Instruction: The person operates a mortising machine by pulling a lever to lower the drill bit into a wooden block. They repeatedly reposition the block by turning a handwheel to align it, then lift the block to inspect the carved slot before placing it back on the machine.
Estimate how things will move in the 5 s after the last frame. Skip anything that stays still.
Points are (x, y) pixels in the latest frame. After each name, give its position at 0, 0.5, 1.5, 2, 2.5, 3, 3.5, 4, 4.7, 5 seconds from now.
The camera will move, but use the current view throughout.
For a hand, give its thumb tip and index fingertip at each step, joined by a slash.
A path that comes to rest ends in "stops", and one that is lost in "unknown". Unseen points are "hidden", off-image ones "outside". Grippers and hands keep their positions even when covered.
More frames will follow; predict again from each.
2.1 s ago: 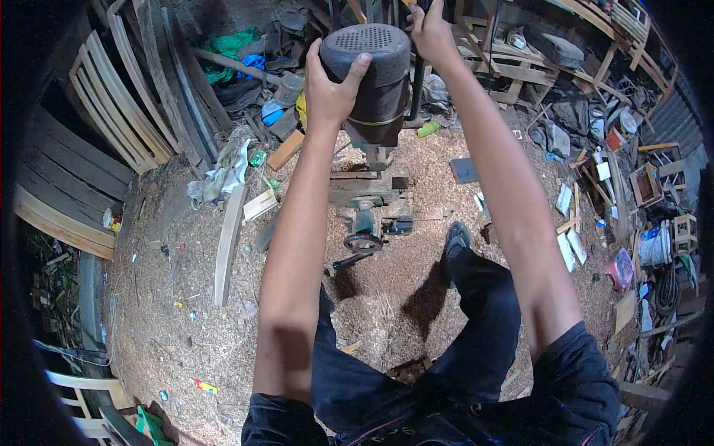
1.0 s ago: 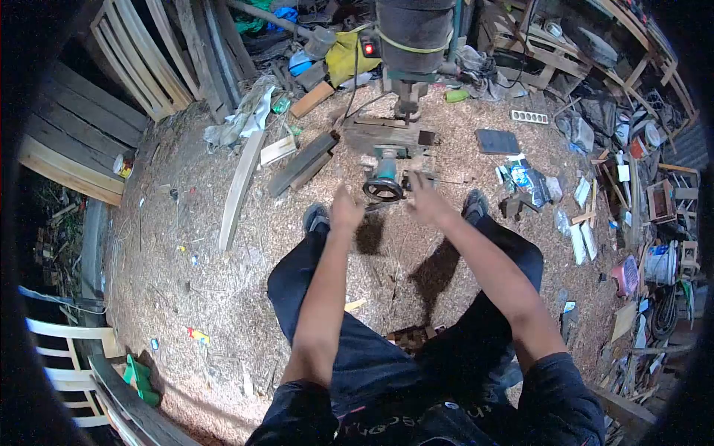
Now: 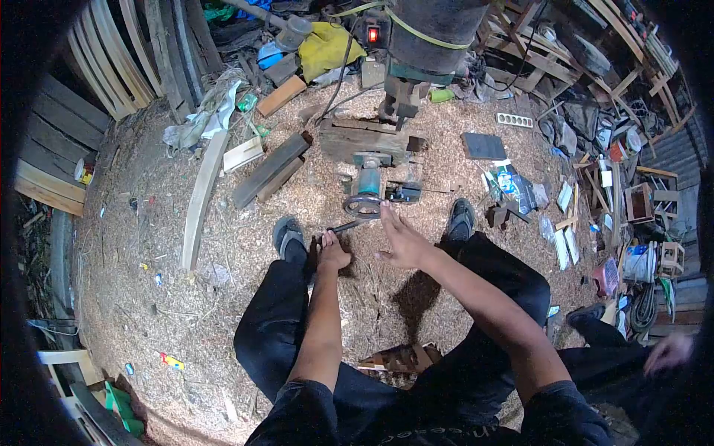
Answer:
green feed lever with black grip: (478, 15) (478, 15) (476, 4) (502, 1) (503, 15) (512, 26) (552, 63) (519, 94) (482, 2) outside
black metal handwheel: (364, 206) (379, 208) stops
gray mortiser motor head: (430, 36) (430, 36) (446, 6) (437, 14) (445, 23) (449, 26) (444, 37) (444, 43) (447, 7) (450, 5)
left hand: (347, 255)/(328, 231) (332, 216)/(321, 208) outside outside outside outside outside outside outside outside
right hand: (379, 253)/(385, 205) (389, 226)/(397, 189) outside unknown

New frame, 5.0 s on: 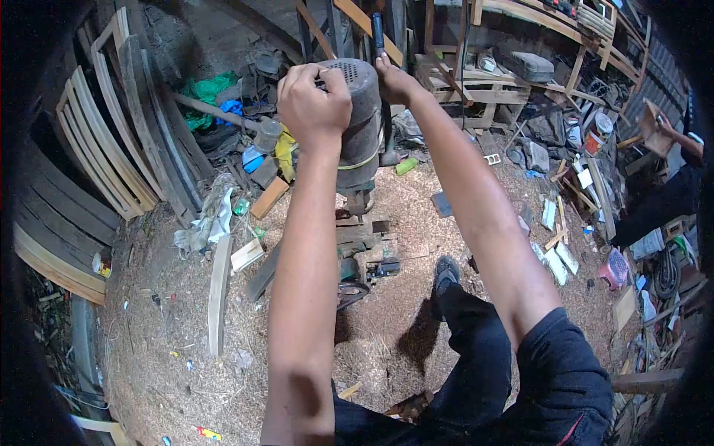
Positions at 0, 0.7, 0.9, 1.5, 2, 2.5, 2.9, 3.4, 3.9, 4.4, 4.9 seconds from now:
green feed lever with black grip: (383, 78) (387, 111) (387, 111) (387, 111) (387, 111) (387, 111) (387, 111) (382, 73) (390, 97) (396, 123) (407, 151)
black metal handwheel: (351, 291) (351, 291) (347, 300) (340, 292) (337, 290) (341, 295) (354, 293) stops
black crank handle: (346, 303) (346, 303) (348, 310) (342, 305) (347, 305) (342, 309) (343, 357) hidden hidden hidden hidden
gray mortiser motor head: (357, 120) (347, 147) (347, 147) (347, 147) (347, 147) (347, 147) (345, 119) (355, 119) (361, 125) (359, 130) (361, 136)
left hand: (327, 69)/(323, 69) (306, 256)/(289, 243) (331, 310)/(317, 303) (355, 324)/(332, 307) (361, 327)/(336, 309) (320, 299)/(316, 294) (320, 121)/(298, 104) (340, 83)/(337, 71) (339, 92)/(338, 82) (345, 98)/(343, 92) (346, 106)/(345, 98)
right hand: (380, 82)/(378, 60) (388, 287)/(391, 275) (370, 315)/(367, 290) (356, 318)/(354, 279) (353, 320)/(350, 279) (356, 292)/(359, 269) (400, 126)/(394, 127) (360, 37)/(381, 48) outside/(376, 19) (404, 27)/(383, 38) (417, 99)/(405, 124)

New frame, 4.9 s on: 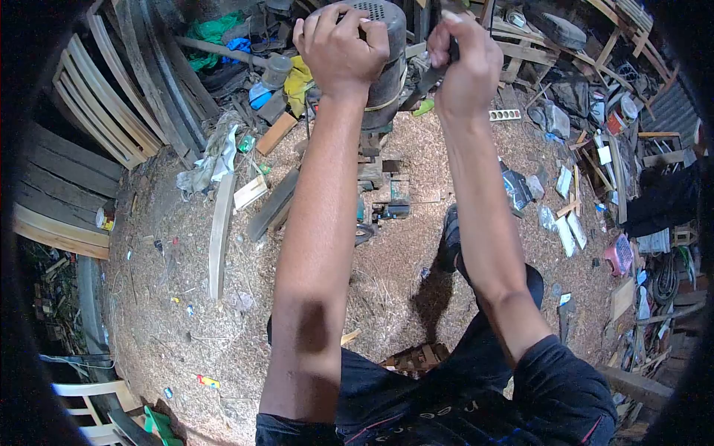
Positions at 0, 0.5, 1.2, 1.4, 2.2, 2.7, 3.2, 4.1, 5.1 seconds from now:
green feed lever with black grip: (437, 71) (430, 124) (417, 60) (420, 27) (409, 18) hidden hidden hidden hidden
black metal handwheel: (363, 233) (363, 233) (363, 233) (363, 233) (363, 233) (347, 236) (346, 229) (353, 232) (354, 232)
left hand: (367, 21)/(366, 14) (369, 25)/(362, 22) (364, 18)/(364, 13) (365, 16)/(362, 13) (323, 41)/(305, 18) (327, 252)/(326, 250) (346, 255)/(337, 246) (339, 250)/(334, 247) (333, 256)/(331, 252)
right hand: (455, 12)/(438, 39) (460, 133)/(446, 142) outside outside (418, 30)/(426, 24) (373, 238)/(379, 223) (366, 230)/(367, 222) (373, 229)/(374, 222) (374, 232)/(368, 220)

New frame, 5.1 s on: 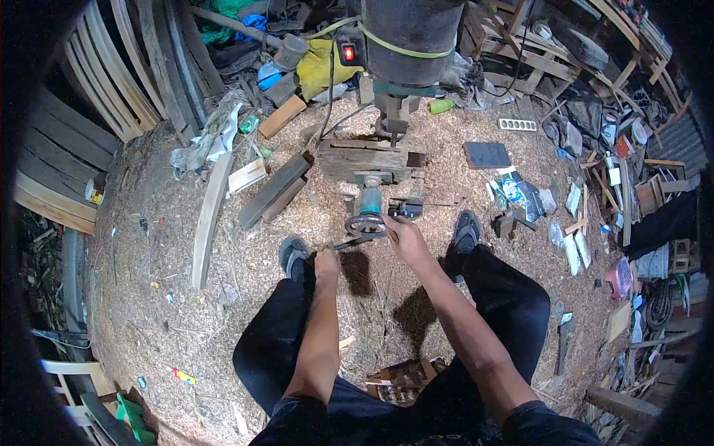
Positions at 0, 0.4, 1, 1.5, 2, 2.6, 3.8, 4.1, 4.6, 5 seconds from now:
green feed lever with black grip: hidden hidden outside outside (524, 34) (559, 125) (513, 139) (571, 99) outside outside
gray mortiser motor head: (411, 39) (411, 39) (434, 4) outside (429, 32) (425, 39) (425, 51) (426, 35) (422, 20) (426, 10)
left hand: (334, 254)/(331, 249) (336, 251)/(334, 247) outside outside outside outside outside outside outside outside
right hand: (388, 230)/(382, 216) (384, 228)/(380, 214) outside outside outside/(516, 6) (521, 28)/(549, 140) (543, 202)/(513, 224) (607, 88)/(542, 86) outside outside

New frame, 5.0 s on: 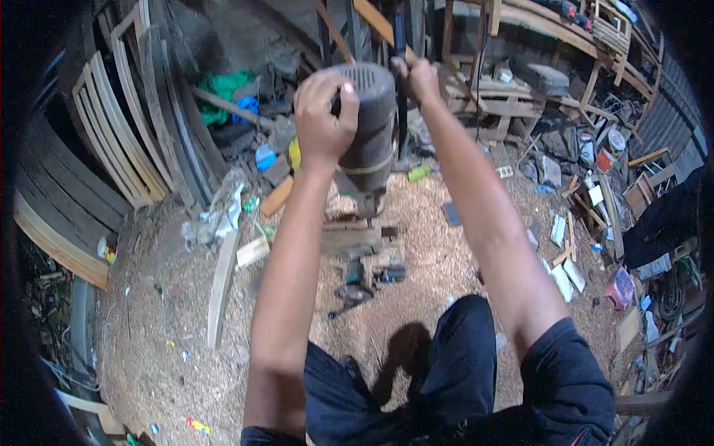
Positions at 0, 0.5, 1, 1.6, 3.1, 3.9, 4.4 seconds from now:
green feed lever with black grip: (402, 84) hidden hidden hidden (402, 93) (412, 222) (412, 224)
gray mortiser motor head: (366, 123) (359, 150) (359, 150) (359, 150) (369, 126) (369, 154) (370, 155)
left hand: (347, 88)/(346, 81) (321, 293)/(315, 284) (341, 314)/(330, 305) (337, 315)/(333, 309) (359, 78)/(355, 78) (363, 105)/(358, 101) (364, 106)/(358, 102)
right hand: (392, 59)/(400, 62) (378, 286)/(382, 269) (365, 309)/(363, 287) (370, 312)/(367, 287) outside/(402, 17) (432, 240)/(422, 254) (405, 238)/(423, 276)

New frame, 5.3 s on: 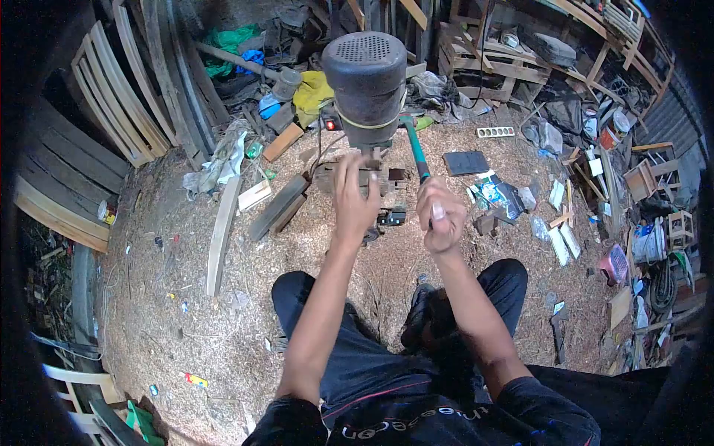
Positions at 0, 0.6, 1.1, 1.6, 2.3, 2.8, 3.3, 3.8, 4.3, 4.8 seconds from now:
green feed lever with black grip: (421, 164) (413, 156) (419, 61) (412, 30) (413, 40) (413, 40) (413, 40) (413, 40) (410, 23) (414, 29)
black metal handwheel: (369, 233) (361, 231) (358, 226) (358, 226) (358, 226) (354, 227) (357, 226) stops
gray mortiser motor head: (366, 85) (366, 85) (366, 85) (367, 54) (367, 67) (367, 67) (367, 67) (367, 67) (379, 58) (382, 60)
left hand: (372, 178)/(366, 158) (362, 226)/(358, 211) (349, 103)/(334, 79) (361, 40)/(331, 17) (327, 159)/(317, 150) (338, 254)/(325, 247) (336, 252)/(331, 250) (330, 222)/(320, 216) (369, 8)/outside (364, 13)/(367, 8)
right hand: (433, 205)/(431, 224) (434, 172)/(426, 201) (434, 28)/(430, 18) (414, 19)/(413, 25) (409, 150)/(417, 144) (369, 246)/(380, 222) (366, 250)/(380, 221) (384, 211)/(401, 187) outside outside

